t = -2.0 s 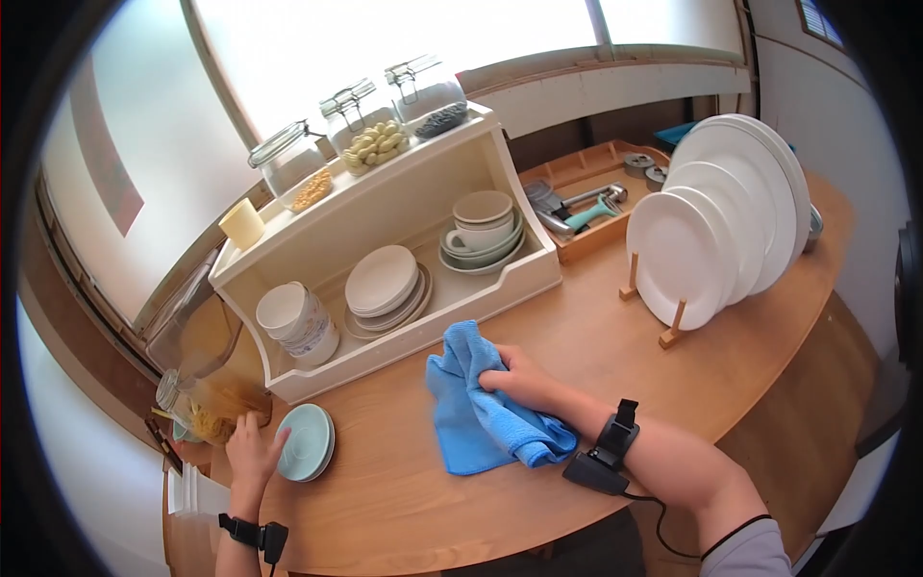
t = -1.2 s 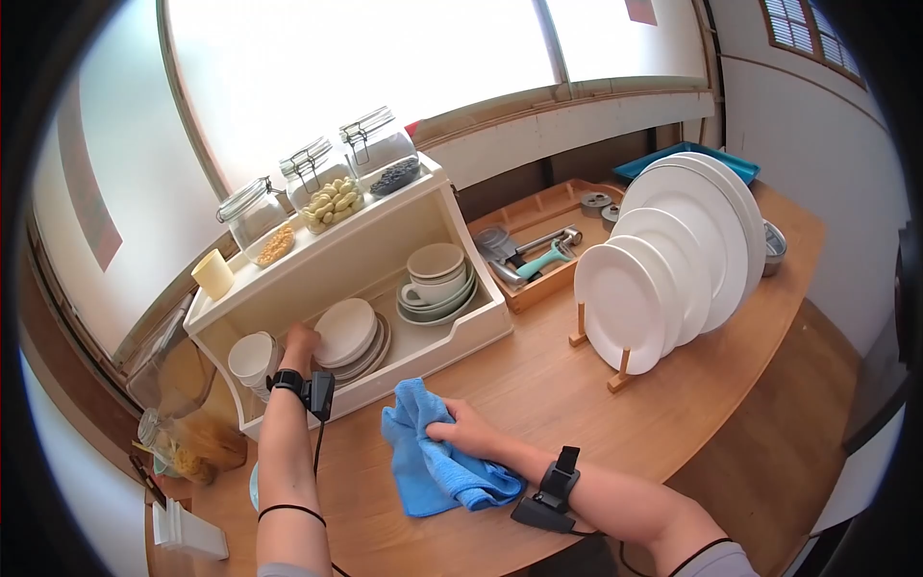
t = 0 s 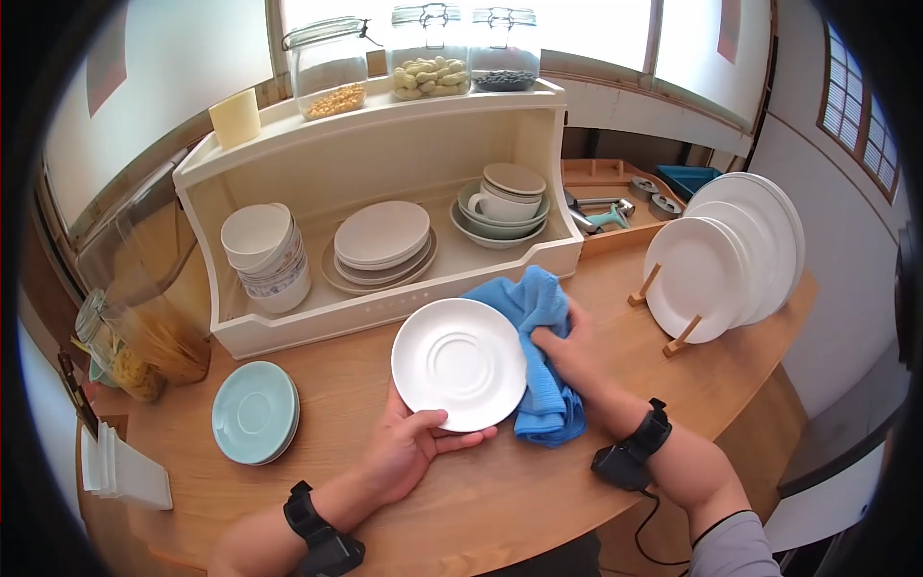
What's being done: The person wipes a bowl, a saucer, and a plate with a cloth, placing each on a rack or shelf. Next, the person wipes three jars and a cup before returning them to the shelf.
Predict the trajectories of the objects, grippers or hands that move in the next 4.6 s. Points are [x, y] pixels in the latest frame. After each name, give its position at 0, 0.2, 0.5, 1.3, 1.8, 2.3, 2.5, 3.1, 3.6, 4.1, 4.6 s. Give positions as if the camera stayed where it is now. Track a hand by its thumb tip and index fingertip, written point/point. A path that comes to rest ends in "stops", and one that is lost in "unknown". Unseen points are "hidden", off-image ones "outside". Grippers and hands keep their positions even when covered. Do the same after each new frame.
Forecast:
blue cloth: [539, 346] [552, 334] [484, 407] [516, 382] [478, 343] [555, 369] [480, 343] [479, 335] [523, 385] [517, 392] [519, 392]
white saucer: [459, 365] [452, 365] [455, 368] [462, 376] [490, 423] [488, 413] [517, 430] [511, 420] [264, 391] [239, 406] [244, 407]
left hand: [449, 413]/[438, 359] [448, 414]/[431, 358] [462, 442]/[447, 371] [448, 410]/[439, 364] [434, 402]/[439, 387] [433, 389]/[441, 372] [460, 404]/[466, 384] [458, 389]/[464, 368] [217, 374]/[226, 363] [199, 395]/[212, 394] [209, 406]/[216, 416]
right hand: [535, 327]/[534, 304] [550, 329]/[553, 296] [494, 422]/[461, 395] [525, 395]/[503, 382] [504, 393]/[486, 377] [510, 407]/[492, 387] [520, 393]/[496, 390] [518, 398]/[483, 394] [526, 361]/[500, 345] [522, 362]/[501, 353] [520, 362]/[498, 353]

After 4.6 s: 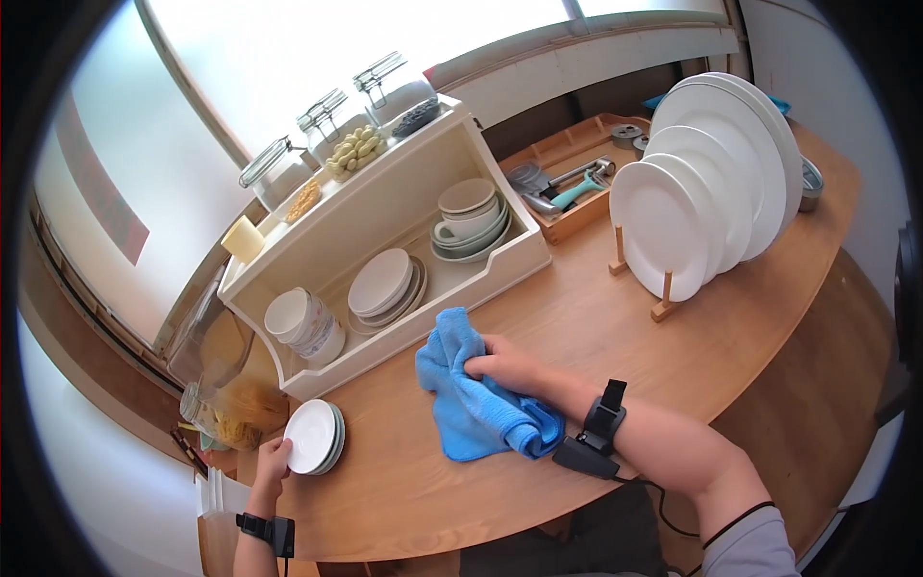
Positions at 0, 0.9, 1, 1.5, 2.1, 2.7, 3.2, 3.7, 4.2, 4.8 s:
blue cloth: [473, 392] [472, 405] [471, 405] [495, 346] [455, 388] [454, 386] [467, 402] [425, 353] [483, 388] [476, 409]
small shallow white bowl: [379, 281] [371, 284] [366, 285] [413, 344] [421, 377] [431, 400] [432, 396] [451, 428] [449, 415] [398, 392]
left hand: [286, 440]/[294, 446] [349, 301]/[352, 305] [338, 295]/[339, 300] [384, 369]/[389, 351] [427, 421]/[398, 378] [432, 443]/[398, 376] [413, 426]/[396, 375] [401, 408]/[413, 402] [399, 400]/[413, 396] [363, 389]/[375, 383]
right hand: [463, 368]/[451, 363] [460, 374]/[441, 362] [458, 374]/[441, 362] [487, 319]/[480, 314] [450, 364]/[448, 333] [454, 381]/[439, 364] [463, 388]/[456, 384] [433, 388]/[433, 379] [456, 404]/[453, 374] [462, 390]/[450, 372]

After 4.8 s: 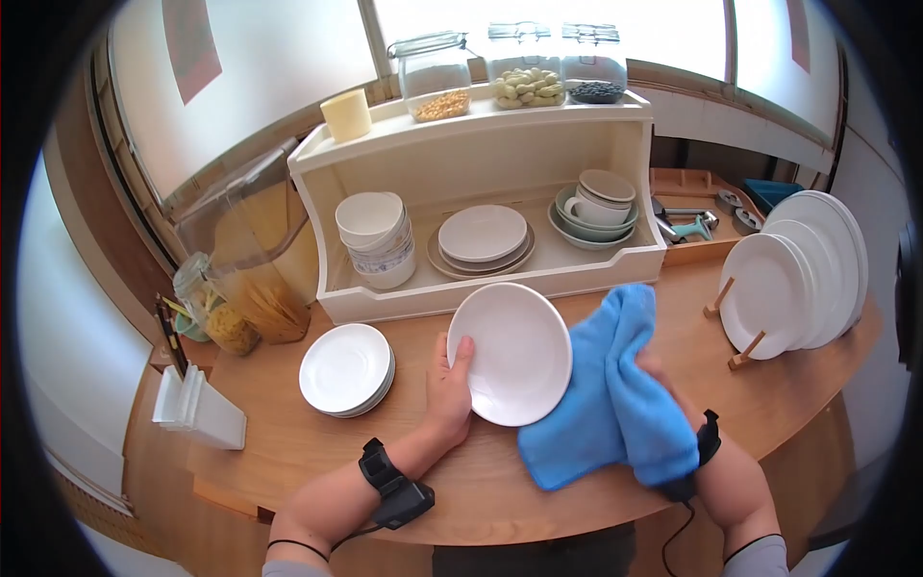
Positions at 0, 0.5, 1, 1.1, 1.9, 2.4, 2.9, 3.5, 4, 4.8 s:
blue cloth: [609, 397] [577, 391] [578, 392] [577, 392] [577, 397] [576, 399] [614, 357] [639, 325] [565, 364] [576, 394]
small shallow white bowl: [509, 353] [391, 352] [331, 363] [331, 363] hidden hidden [334, 361] stops
larger white bowl: [483, 232] [483, 232] [483, 232] [483, 232] [483, 232] [490, 225] [556, 335] [540, 345] [538, 354] [559, 355]
left hand: [468, 336]/[476, 333] [336, 328]/[341, 335] [291, 347]/[296, 358] [295, 353]/[298, 360] [476, 236]/[454, 239] [461, 232]/[464, 230] [532, 359]/[522, 314] [525, 388]/[514, 341] [545, 411]/[513, 333] [542, 411]/[520, 335]
right hand: [606, 373]/[585, 350] [593, 357]/[578, 342] [593, 359]/[577, 342] [591, 358]/[576, 341] [590, 359]/[575, 341] [590, 358]/[576, 340] [617, 318]/[604, 306] [660, 296]/[650, 296] [562, 370]/[558, 342] [568, 394]/[552, 378]

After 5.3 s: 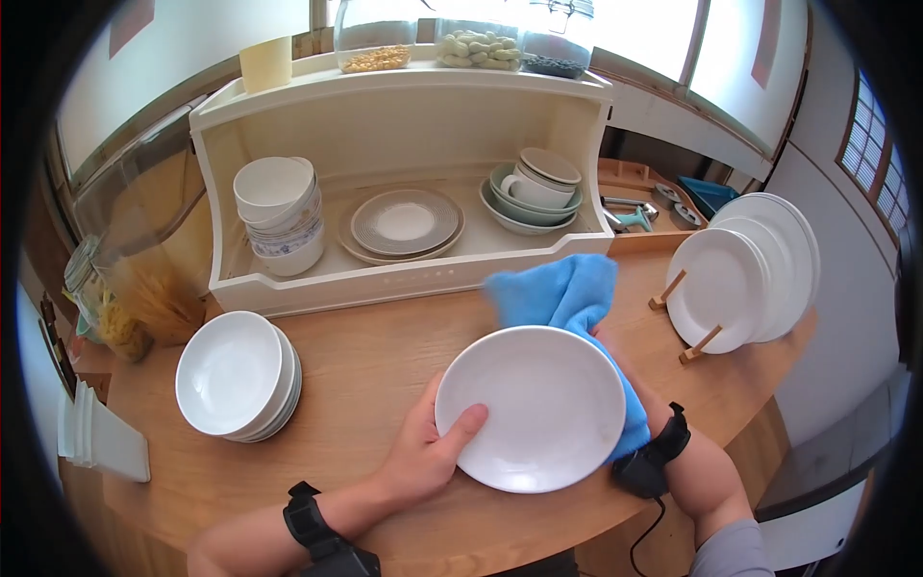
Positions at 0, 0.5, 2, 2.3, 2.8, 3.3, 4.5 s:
blue cloth: [574, 306] [606, 382] [542, 396] [539, 399] [542, 408] [536, 412] [540, 372]
larger white bowl: [531, 408] [500, 394] [218, 366] [230, 359] stops
plate with striped rim: [405, 221] [405, 221] [405, 221] [405, 221] [405, 221] [404, 221] [490, 353]
left hand: [483, 408]/[477, 372] [440, 374]/[443, 369] [179, 355]/[177, 344] [200, 306]/[180, 296] [408, 221]/[367, 223] [401, 227]/[366, 235] [493, 423]/[501, 379]
right hand: [572, 325]/[552, 325] [513, 420]/[493, 383] [541, 379]/[514, 352] [539, 380]/[511, 351] [536, 381]/[508, 352] [534, 381]/[509, 349] [554, 335]/[554, 308]

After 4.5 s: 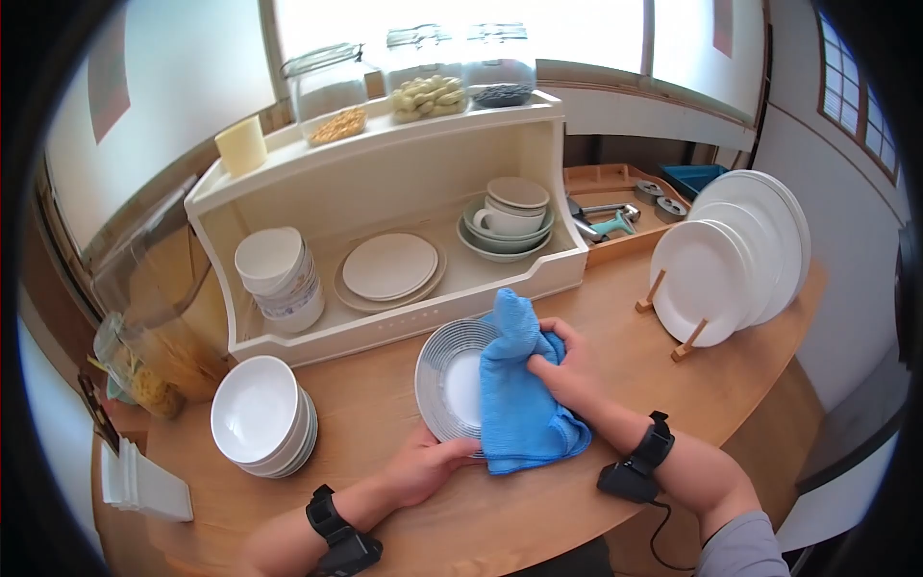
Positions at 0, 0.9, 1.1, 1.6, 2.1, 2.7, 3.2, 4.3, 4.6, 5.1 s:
blue cloth: [521, 392] [539, 409] [531, 370] [538, 374] [588, 467] [513, 351] [601, 394] [526, 407] [521, 408] [516, 418]
plate with striped rim: [469, 382] [480, 391] [494, 401] [480, 393] [496, 427] [507, 443] [466, 407] [243, 409] [257, 410] [257, 410]
left hand: [476, 443]/[483, 404] [484, 453]/[479, 392] [491, 459]/[492, 404] [470, 425]/[479, 399] [451, 409]/[454, 396] [467, 416]/[469, 400] [429, 393]/[429, 381] [214, 399]/[213, 408] [237, 385]/[219, 389] [394, 269]/[361, 269]
right hand: [528, 358]/[528, 332] [532, 404]/[513, 401] [540, 366]/[523, 349] [550, 371]/[540, 366] [536, 421]/[517, 408] [543, 395]/[516, 386] [522, 435]/[537, 370] [526, 373]/[504, 365] [517, 377]/[495, 369] [520, 380]/[494, 367]

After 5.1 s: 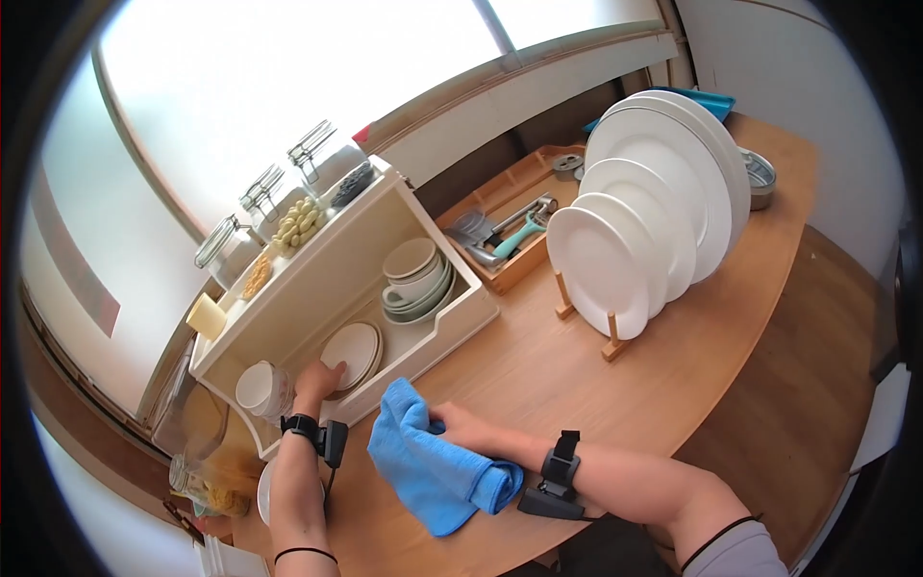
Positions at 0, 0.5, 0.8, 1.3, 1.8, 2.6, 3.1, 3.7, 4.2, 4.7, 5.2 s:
blue cloth: [430, 466] [430, 463] [428, 462] [428, 464] [430, 456] [406, 450] [440, 448] [441, 462] [413, 468] [464, 396] [382, 425]
plain white plate: [348, 355] [350, 354] [345, 353] [339, 353] [327, 358] [401, 443] [402, 438] [408, 437] [400, 436] [412, 452] [428, 469]
left hand: [343, 363]/[325, 369] [338, 364]/[323, 370] [336, 358]/[332, 373] [317, 357]/[322, 368] [299, 372]/[308, 370] [412, 491]/[412, 458] [405, 489]/[404, 455] [406, 487]/[406, 455] [404, 488]/[404, 454] [374, 469]/[388, 449] [367, 471]/[388, 461]
right hand: [411, 439]/[409, 428] [411, 441]/[410, 428] [412, 441]/[412, 428] [410, 441]/[411, 429] [412, 429]/[411, 417] [411, 432]/[399, 411] [433, 438]/[419, 427] [435, 463]/[420, 459] [417, 480]/[395, 475] [444, 394]/[441, 382] [406, 470]/[400, 461]

